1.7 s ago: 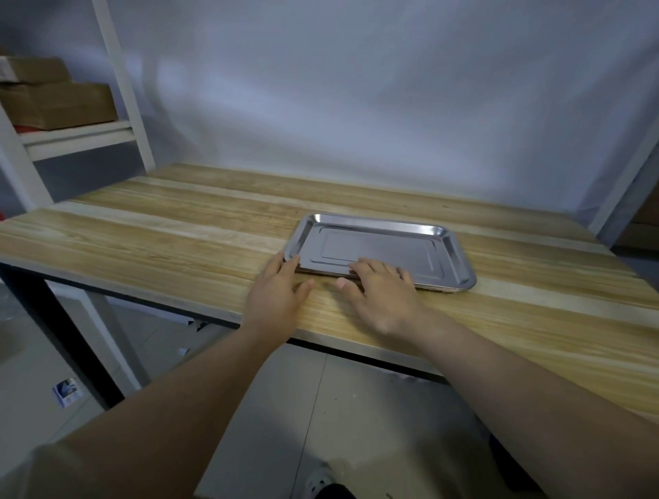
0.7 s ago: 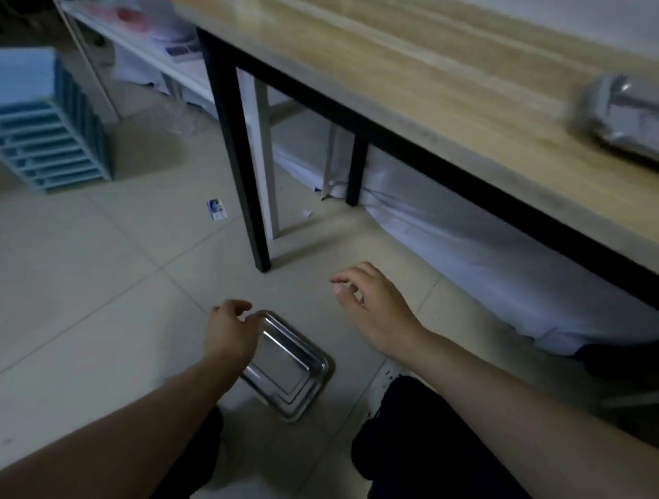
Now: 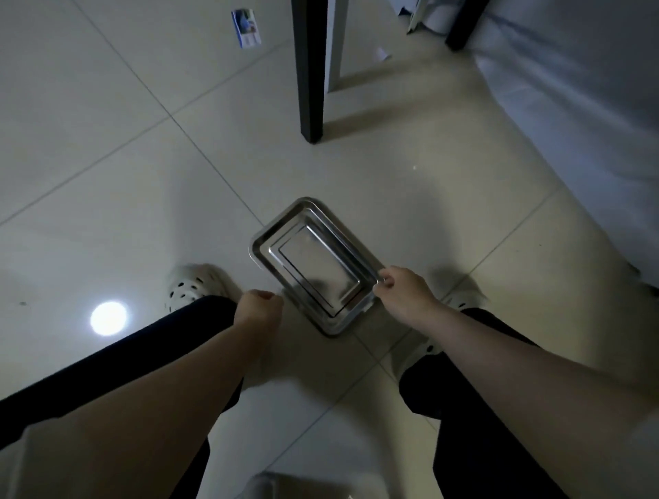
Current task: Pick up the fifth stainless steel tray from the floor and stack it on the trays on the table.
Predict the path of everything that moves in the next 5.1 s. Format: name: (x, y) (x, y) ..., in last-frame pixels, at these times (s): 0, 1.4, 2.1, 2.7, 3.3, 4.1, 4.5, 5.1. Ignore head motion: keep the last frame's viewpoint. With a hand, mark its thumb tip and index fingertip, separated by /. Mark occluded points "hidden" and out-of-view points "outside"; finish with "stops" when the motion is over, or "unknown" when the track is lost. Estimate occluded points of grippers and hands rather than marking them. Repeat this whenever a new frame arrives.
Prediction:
stainless steel tray: (317, 266) (314, 267) (333, 258) (430, 252) hidden hidden hidden hidden
left hand: (276, 302)/(276, 310) (300, 288)/(304, 290) (273, 261)/(275, 271) (230, 442)/(282, 431) unknown
right hand: (378, 282)/(378, 274) (349, 267)/(364, 258) (395, 244)/(398, 259) outside unknown

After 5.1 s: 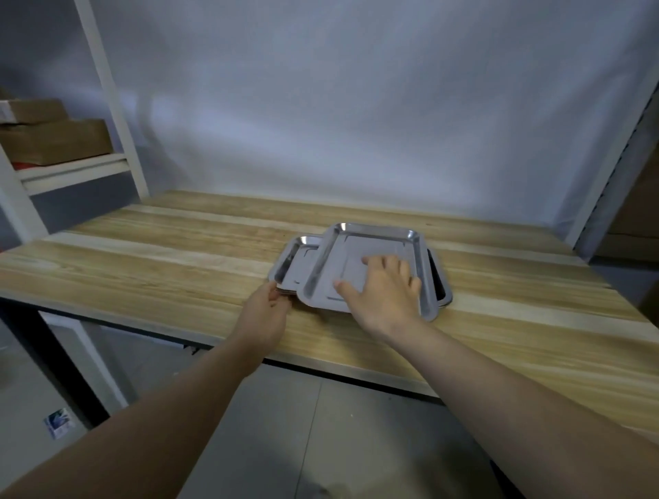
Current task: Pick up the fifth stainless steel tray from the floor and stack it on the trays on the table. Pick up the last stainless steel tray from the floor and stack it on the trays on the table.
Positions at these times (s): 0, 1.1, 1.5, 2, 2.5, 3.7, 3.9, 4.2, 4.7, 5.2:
left hand: (288, 301)/(298, 284) (304, 306)/(285, 260) (332, 289)/(337, 280) (324, 288)/(333, 283) (279, 309)/(286, 283) outside outside outside outside outside
right hand: (337, 275)/(364, 255) (393, 310)/(372, 299) (429, 304)/(395, 290) (388, 301)/(385, 281) (351, 304)/(351, 279) (158, 482)/(143, 482) outside outside outside outside

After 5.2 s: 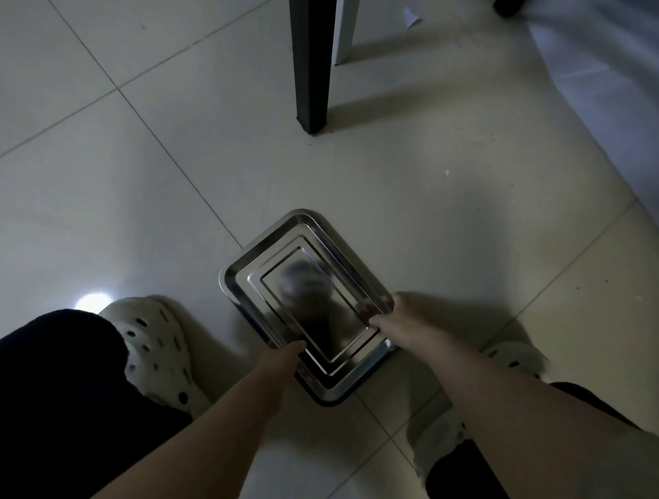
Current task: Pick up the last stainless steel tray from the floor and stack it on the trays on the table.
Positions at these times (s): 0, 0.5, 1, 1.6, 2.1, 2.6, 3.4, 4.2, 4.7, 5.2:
stainless steel tray: (309, 305) (328, 298) hidden hidden hidden hidden hidden hidden hidden hidden
left hand: (305, 344)/(300, 345) (263, 334)/(273, 340) unknown
right hand: (367, 320)/(382, 306) (395, 279)/(402, 281) unknown

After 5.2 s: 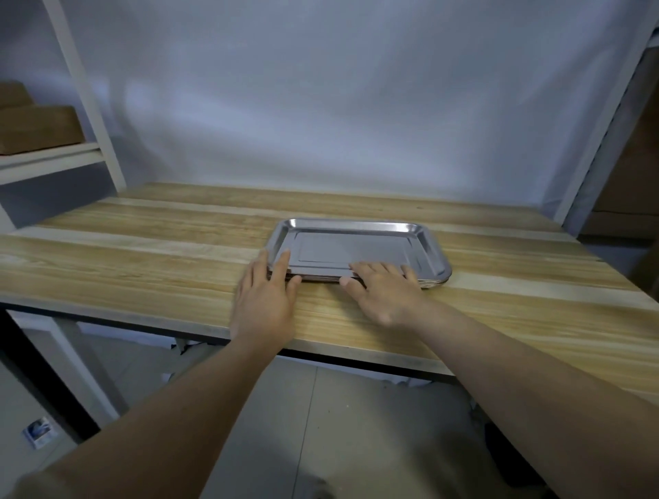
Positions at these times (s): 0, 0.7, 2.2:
left hand: (295, 274)/(282, 247) (273, 258)/(269, 273) (263, 243)/(251, 242)
right hand: (344, 275)/(352, 260) (432, 263)/(444, 267) (448, 251)/(438, 245)

